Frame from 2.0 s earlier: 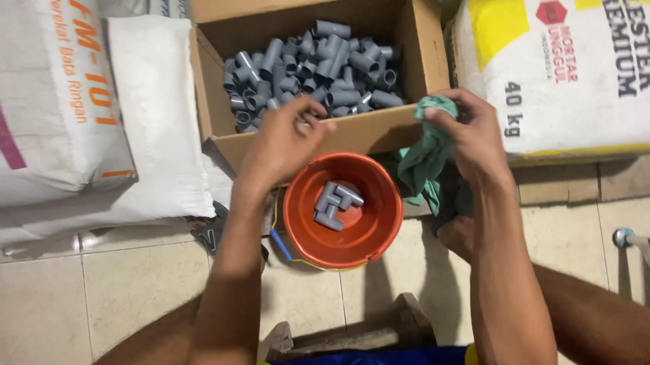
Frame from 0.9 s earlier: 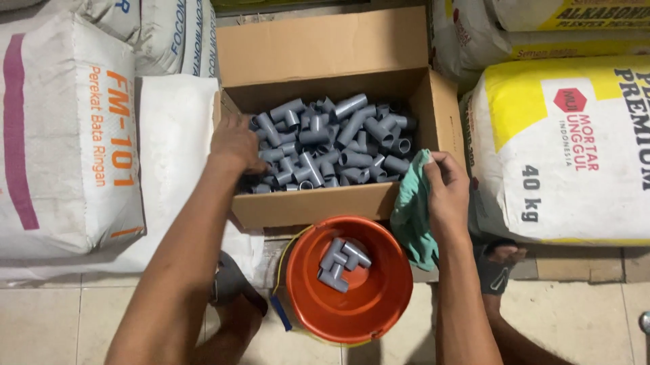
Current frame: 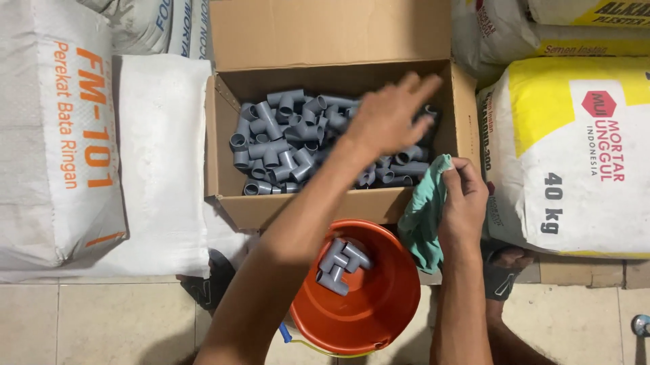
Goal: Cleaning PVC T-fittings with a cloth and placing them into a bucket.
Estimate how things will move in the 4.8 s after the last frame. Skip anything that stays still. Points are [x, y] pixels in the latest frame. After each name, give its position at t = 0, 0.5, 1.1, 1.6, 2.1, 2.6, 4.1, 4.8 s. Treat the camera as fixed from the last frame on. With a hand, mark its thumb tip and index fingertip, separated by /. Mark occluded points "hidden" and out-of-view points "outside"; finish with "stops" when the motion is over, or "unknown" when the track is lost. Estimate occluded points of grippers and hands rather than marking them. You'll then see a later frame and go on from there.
green cloth: [424, 215] [423, 216] [437, 219] [464, 237] [477, 250] [434, 285] [497, 281] [421, 295]
grey PVC T-fitting: hidden hidden [342, 97] [310, 197] [326, 252] [364, 261] [427, 301] [363, 289]
left hand: [430, 122]/[440, 83] [361, 132]/[350, 99] [344, 113]/[351, 107] [330, 208]/[295, 192] [290, 274]/[301, 204] [333, 296]/[341, 209] [430, 345]/[435, 296] [356, 316]/[383, 276]
right hand: [446, 166]/[437, 168] [446, 166]/[435, 167] [456, 168]/[444, 166] [518, 175]/[512, 171] [559, 211]/[549, 201] [448, 242]/[455, 214] [538, 251]/[562, 247] [427, 275]/[409, 273]

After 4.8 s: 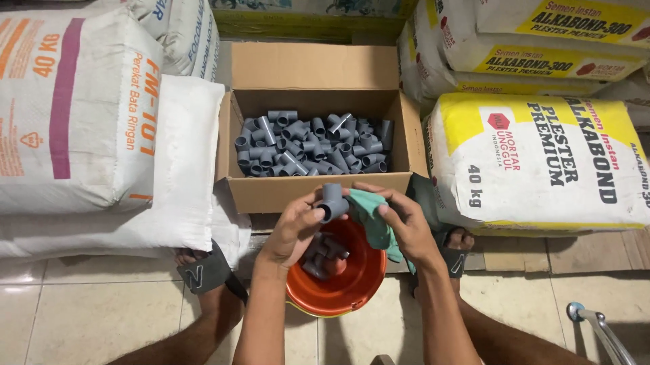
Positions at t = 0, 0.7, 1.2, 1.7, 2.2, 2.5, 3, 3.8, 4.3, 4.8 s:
green cloth: [374, 220] [370, 218] [353, 226] [348, 229] [368, 222] [356, 234] [368, 221] [364, 229] [355, 236] [363, 233]
grey PVC T-fitting: [332, 203] [328, 188] [338, 189] [341, 191] [340, 201] [339, 205] [335, 204] [333, 198] [338, 198] [333, 205]
left hand: [327, 215]/[346, 199] [335, 216]/[333, 172] [341, 211]/[338, 178] [335, 211]/[340, 186] [344, 221]/[336, 191] [342, 221]/[335, 193] [337, 221]/[335, 196] [337, 215]/[332, 184] [343, 222]/[338, 186] [339, 221]/[332, 193]
right hand: [376, 202]/[365, 208] [373, 200]/[369, 190] [356, 212]/[355, 199] [351, 215]/[344, 208] [369, 206]/[357, 198] [361, 210]/[348, 204] [379, 201]/[372, 188] [369, 205]/[356, 200] [356, 208]/[344, 203] [368, 205]/[357, 199]

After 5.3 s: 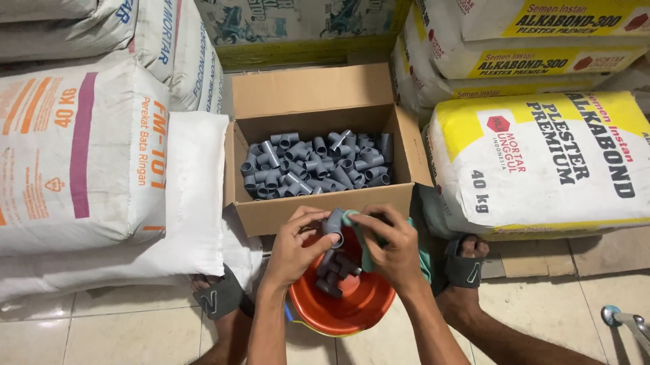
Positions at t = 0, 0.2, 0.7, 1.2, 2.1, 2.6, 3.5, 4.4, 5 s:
green cloth: [366, 248] [408, 244] [364, 243] [362, 243] [409, 246] [410, 246] [359, 243] stops
left hand: [340, 238]/[333, 214] [340, 236]/[334, 213] [336, 232]/[328, 209] [339, 232]/[329, 207] [344, 240]/[336, 206] [340, 230]/[334, 204] [347, 239]/[338, 204] [346, 248]/[336, 205] [343, 253]/[346, 211]
right hand: [364, 219]/[351, 216] [349, 228]/[337, 222] [370, 218]/[358, 211] [367, 216]/[357, 212] [349, 228]/[336, 220] [349, 224]/[339, 215] [362, 216]/[359, 208] [364, 220]/[357, 212] [357, 219]/[353, 210]

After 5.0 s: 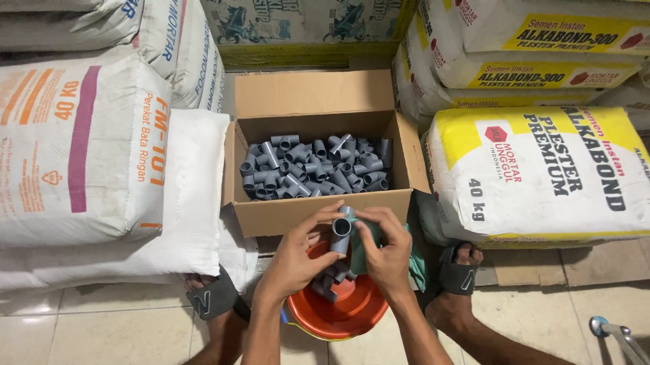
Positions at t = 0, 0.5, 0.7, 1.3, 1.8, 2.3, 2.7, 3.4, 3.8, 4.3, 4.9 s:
green cloth: [362, 248] [366, 251] [366, 255] [377, 245] [373, 248] [370, 240] [361, 244] [400, 250] [398, 250] [403, 251] [410, 255]
grey PVC T-fitting: [341, 231] [347, 229] [345, 226] [357, 246] [352, 248] [354, 246] [341, 247] [327, 216] [326, 213] [332, 218] [340, 230]
left hand: [343, 256]/[347, 214] [345, 254]/[353, 216] [342, 254]/[351, 221] [350, 265]/[364, 232] [348, 265]/[360, 233] [356, 266]/[356, 224] [346, 266]/[337, 230] [336, 235]/[318, 212] [330, 226]/[316, 205] [331, 228]/[323, 204] [341, 243]/[324, 228]
right hand: [358, 223]/[354, 214] [359, 223]/[353, 218] [359, 226]/[353, 220] [370, 221]/[362, 214] [363, 223]/[357, 215] [369, 217]/[363, 210] [356, 221]/[351, 213] [346, 228]/[340, 224] [342, 228]/[336, 225] [345, 230]/[340, 224] [364, 220]/[359, 213]

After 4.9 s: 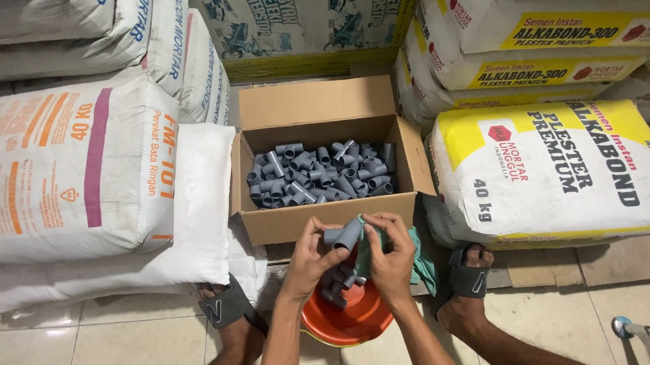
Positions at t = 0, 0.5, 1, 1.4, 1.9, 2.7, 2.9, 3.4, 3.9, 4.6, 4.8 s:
green cloth: [414, 260] [414, 257] [413, 257] [371, 255] [370, 253] [411, 255] [373, 255] [413, 256] [370, 258] [408, 252] [406, 255]
grey PVC T-fitting: [344, 236] [342, 237] [346, 241] [351, 237] [349, 243] [336, 226] [353, 239] [351, 230] [343, 230] [345, 220] [340, 219]
left hand: [345, 250]/[328, 235] [348, 247]/[343, 210] [359, 254]/[351, 214] [363, 261]/[350, 215] [361, 269]/[352, 218] [346, 237]/[338, 211] [365, 263]/[353, 224] [363, 256]/[345, 211] [351, 244]/[338, 213] [357, 236]/[333, 206] [352, 239]/[329, 206]
right hand: [368, 226]/[362, 218] [363, 230]/[359, 221] [363, 231]/[356, 226] [371, 226]/[365, 221] [365, 228]/[363, 214] [349, 236]/[346, 227] [366, 226]/[363, 217] [361, 229]/[359, 223] [360, 230]/[361, 219] [350, 239]/[351, 241] [361, 234]/[365, 228]

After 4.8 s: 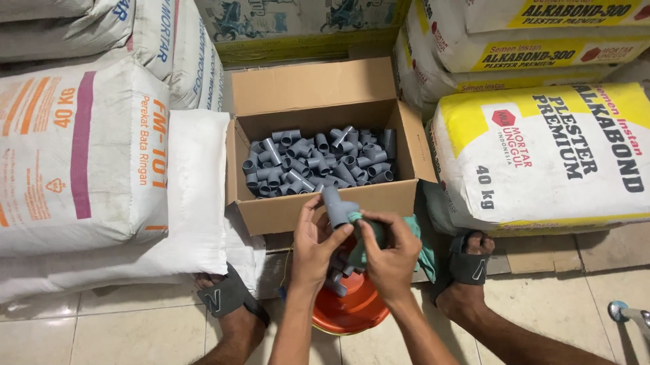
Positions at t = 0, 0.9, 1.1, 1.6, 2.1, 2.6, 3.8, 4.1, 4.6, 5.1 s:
green cloth: [406, 243] [406, 246] [405, 246] [405, 244] [377, 240] [406, 241] [397, 240] [398, 240] [402, 241] [403, 239]
grey PVC T-fitting: [338, 207] [343, 210] [341, 210] [340, 221] [346, 244] [328, 218] [324, 219] [325, 218] [335, 219] [331, 220]
left hand: [351, 228]/[328, 194] [354, 231]/[328, 194] [354, 234]/[327, 195] [349, 252]/[334, 196] [348, 259]/[347, 220] [328, 231]/[331, 215] [337, 231]/[328, 210] [340, 230]/[330, 208] [337, 229]/[322, 196] [309, 230]/[322, 207]
right hand: [361, 222]/[364, 217] [349, 224]/[359, 205] [351, 225]/[360, 206] [353, 222]/[359, 212] [367, 215]/[370, 205] [353, 221]/[345, 214] [335, 240]/[334, 224] [334, 241]/[331, 226] [345, 233]/[343, 221] [343, 238]/[338, 226]

